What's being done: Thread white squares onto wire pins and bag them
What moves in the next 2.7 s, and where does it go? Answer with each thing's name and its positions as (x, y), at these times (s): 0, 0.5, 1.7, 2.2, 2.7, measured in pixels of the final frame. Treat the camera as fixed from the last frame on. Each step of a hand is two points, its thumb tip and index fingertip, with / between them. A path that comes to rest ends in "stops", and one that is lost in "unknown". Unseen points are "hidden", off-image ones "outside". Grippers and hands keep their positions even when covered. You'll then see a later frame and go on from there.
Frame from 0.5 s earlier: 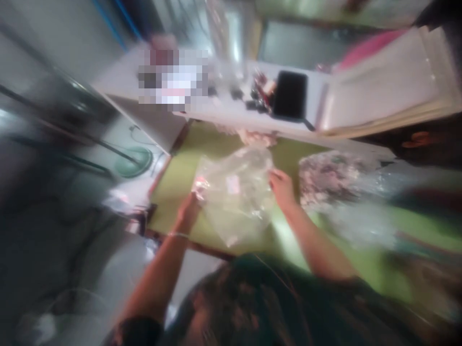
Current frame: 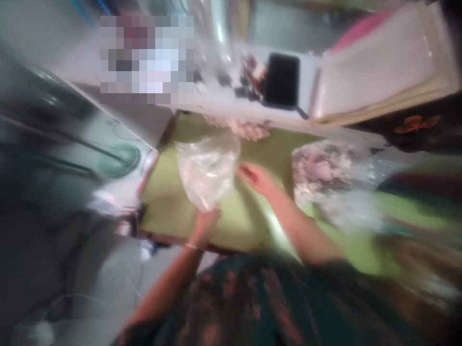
nearly empty clear plastic bag: (208, 170) (199, 169) (232, 197) (230, 192) (232, 198)
left hand: (222, 209)/(218, 204) (216, 210)/(215, 206) (222, 177)/(223, 166) (256, 244)/(264, 230) (221, 224)/(223, 211)
right hand: (248, 165)/(246, 166) (226, 179)/(227, 173) (276, 221)/(275, 211) (244, 194)/(241, 183) (252, 189)/(247, 180)

